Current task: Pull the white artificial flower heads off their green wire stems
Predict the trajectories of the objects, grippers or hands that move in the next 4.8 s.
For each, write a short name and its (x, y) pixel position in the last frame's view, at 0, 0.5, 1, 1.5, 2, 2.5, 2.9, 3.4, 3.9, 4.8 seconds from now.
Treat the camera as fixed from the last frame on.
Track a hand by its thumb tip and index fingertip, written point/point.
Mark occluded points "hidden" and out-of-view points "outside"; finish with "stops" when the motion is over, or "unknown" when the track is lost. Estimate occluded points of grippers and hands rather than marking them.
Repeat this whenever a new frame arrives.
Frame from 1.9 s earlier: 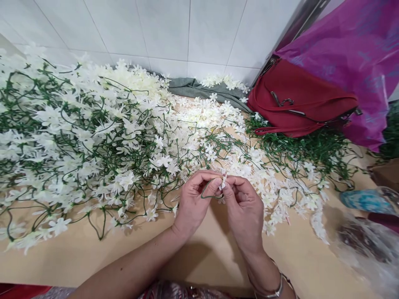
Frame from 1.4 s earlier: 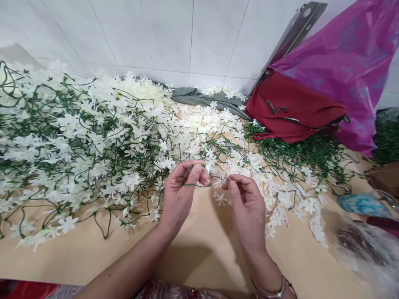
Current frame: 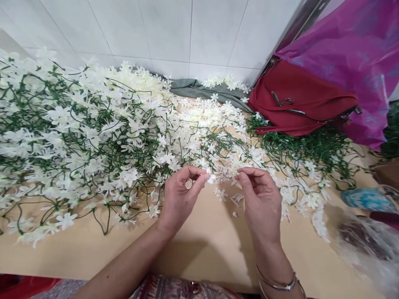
white artificial flower head: (210, 177) (206, 176) (209, 175) (206, 173) (207, 170) (204, 178) (206, 184) (207, 171) (204, 168) (207, 170)
left hand: (206, 175)/(204, 177) (205, 177)/(199, 184) (204, 177)/(209, 174) (203, 177)/(205, 177) (202, 175)/(202, 170) (204, 174)/(202, 180) (208, 178)/(202, 185) (205, 175)/(204, 171) (199, 169)/(201, 167) (203, 175)/(207, 171)
right hand: (239, 173)/(239, 172) (235, 177)/(232, 179) (223, 175)/(221, 179) (221, 193)/(222, 197) (215, 166)/(214, 165) (208, 176)/(207, 179) (223, 164)/(224, 169) (228, 182)/(227, 186) (223, 172)/(221, 175) (208, 173)/(213, 162)

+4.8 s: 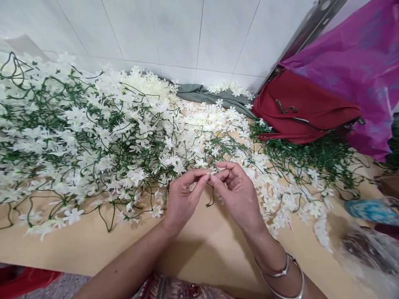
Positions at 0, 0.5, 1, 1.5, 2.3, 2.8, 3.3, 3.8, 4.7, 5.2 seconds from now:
green wire stem: hidden hidden hidden (201, 166) (203, 174) (202, 171) (205, 172) (204, 172) (205, 172) hidden
white artificial flower head: (211, 173) (211, 173) (212, 175) (219, 170) (217, 172) (222, 169) (220, 170) (215, 175) (217, 174) (213, 177)
left hand: (207, 178)/(211, 175) (208, 177)/(212, 174) (205, 177)/(210, 174) (204, 174)/(202, 157) (197, 170)/(205, 165) (208, 175)/(206, 164) (206, 173)/(205, 168) (201, 169)/(200, 164) (206, 173)/(203, 167) (208, 177)/(211, 175)
right hand: (212, 176)/(217, 166) (212, 174)/(213, 167) (212, 174)/(215, 177) (220, 170)/(225, 173) (216, 173)/(218, 170) (220, 171)/(222, 167) (217, 172)/(221, 167) (215, 175)/(216, 173) (217, 174)/(219, 172) (214, 177)/(215, 175)

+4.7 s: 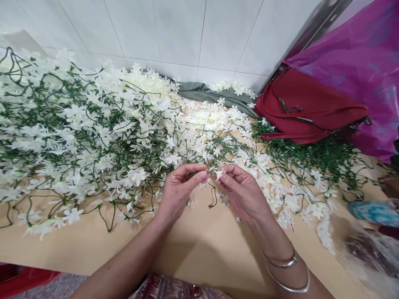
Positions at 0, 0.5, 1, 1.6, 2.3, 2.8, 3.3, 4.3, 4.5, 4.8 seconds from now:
green wire stem: (207, 172) hidden hidden hidden (201, 169) (196, 170) (196, 172) (206, 172) stops
white artificial flower head: (219, 174) (216, 178) (218, 177) (219, 183) (217, 176) (212, 177) (213, 177) (220, 176) (218, 177) (216, 179)
left hand: (208, 173)/(204, 167) (210, 178)/(213, 175) (209, 176)/(213, 175) (215, 181)/(209, 176) (209, 174)/(198, 161) (209, 172)/(198, 162) (209, 173)/(200, 167) (210, 175)/(208, 171) (204, 171)/(204, 170) (204, 170)/(204, 173)
right hand: (219, 174)/(221, 173) (217, 178)/(217, 176) (219, 176)/(218, 174) (218, 181)/(219, 182) (215, 176)/(216, 178) (211, 176)/(216, 178) (212, 175)/(217, 176) (219, 175)/(221, 174) (218, 176)/(219, 175) (215, 178)/(218, 177)

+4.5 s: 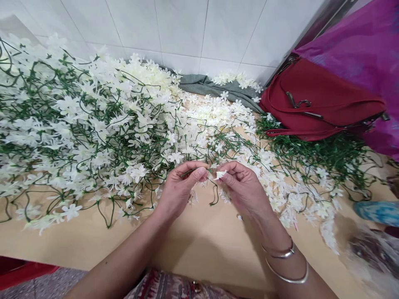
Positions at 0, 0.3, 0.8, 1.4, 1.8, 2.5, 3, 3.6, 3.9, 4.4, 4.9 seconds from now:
green wire stem: (206, 170) (207, 170) (206, 172) (192, 177) (193, 178) (194, 175) (196, 177) hidden hidden hidden hidden
white artificial flower head: (220, 174) (218, 177) (217, 178) (213, 179) (214, 182) (216, 174) (216, 177) hidden hidden hidden hidden
green wire stem: (217, 196) (217, 196) (217, 196) (217, 196) (217, 196) (217, 196) (217, 196) (217, 196) (217, 196) (234, 221) (203, 204)
left hand: (206, 168)/(206, 167) (206, 167)/(206, 170) (211, 172)/(209, 174) (211, 173)/(209, 176) (211, 175)/(210, 180) (209, 170)/(213, 172) (212, 173)/(212, 177) (162, 152)/(98, 97) (120, 146)/(75, 105) (220, 198)/(225, 185) (212, 203)/(208, 195)
right hand: (220, 174)/(222, 173) (217, 176)/(220, 175) (216, 177)/(219, 178) (216, 176)/(216, 179) (214, 178)/(216, 182) (215, 173)/(219, 172) (214, 174)/(216, 175) (225, 169)/(224, 172) (213, 185)/(217, 187) (219, 201)/(224, 202) (216, 186)/(211, 180)

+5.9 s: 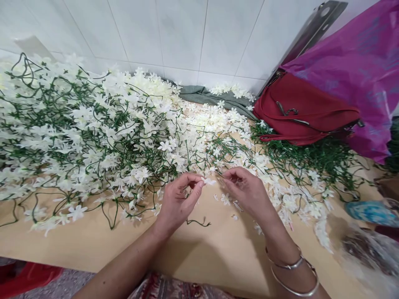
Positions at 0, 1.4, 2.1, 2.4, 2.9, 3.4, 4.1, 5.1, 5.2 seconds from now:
green wire stem: (198, 222) (198, 222) (198, 222) (198, 222) (206, 215) (204, 180) (210, 185) (206, 186) (206, 186)
white artificial flower head: (207, 181) (211, 178) (208, 182) (220, 173) (231, 167) (223, 175) (216, 190) (212, 185) (213, 185)
left hand: (201, 184)/(202, 186) (206, 185)/(209, 182) (203, 184)/(208, 184) (207, 191)/(210, 191) (203, 212)/(205, 218) (200, 181)/(205, 179) (206, 188)/(211, 185) (204, 185)/(206, 192) (205, 185)/(206, 192)
right hand: (224, 179)/(223, 179) (212, 181)/(212, 171) (211, 180)/(212, 183) (224, 172)/(226, 174) (234, 168)/(235, 167) (224, 174)/(224, 172) (215, 186)/(216, 186) (211, 183)/(213, 185) (212, 184)/(214, 186)

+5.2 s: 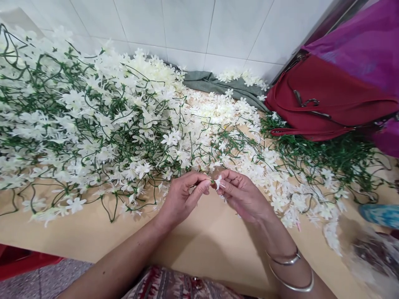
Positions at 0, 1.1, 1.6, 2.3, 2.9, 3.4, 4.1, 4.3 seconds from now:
white artificial flower head: (218, 182) (215, 186) (214, 185) (212, 184) (192, 178) (201, 181) (214, 181) (215, 180)
right hand: (218, 181)/(219, 183) (213, 184)/(216, 188) (212, 183)/(216, 187) (211, 181)/(215, 185) (221, 177)/(213, 175) (226, 192)/(224, 185) (222, 186)/(222, 178) (223, 181)/(220, 174)

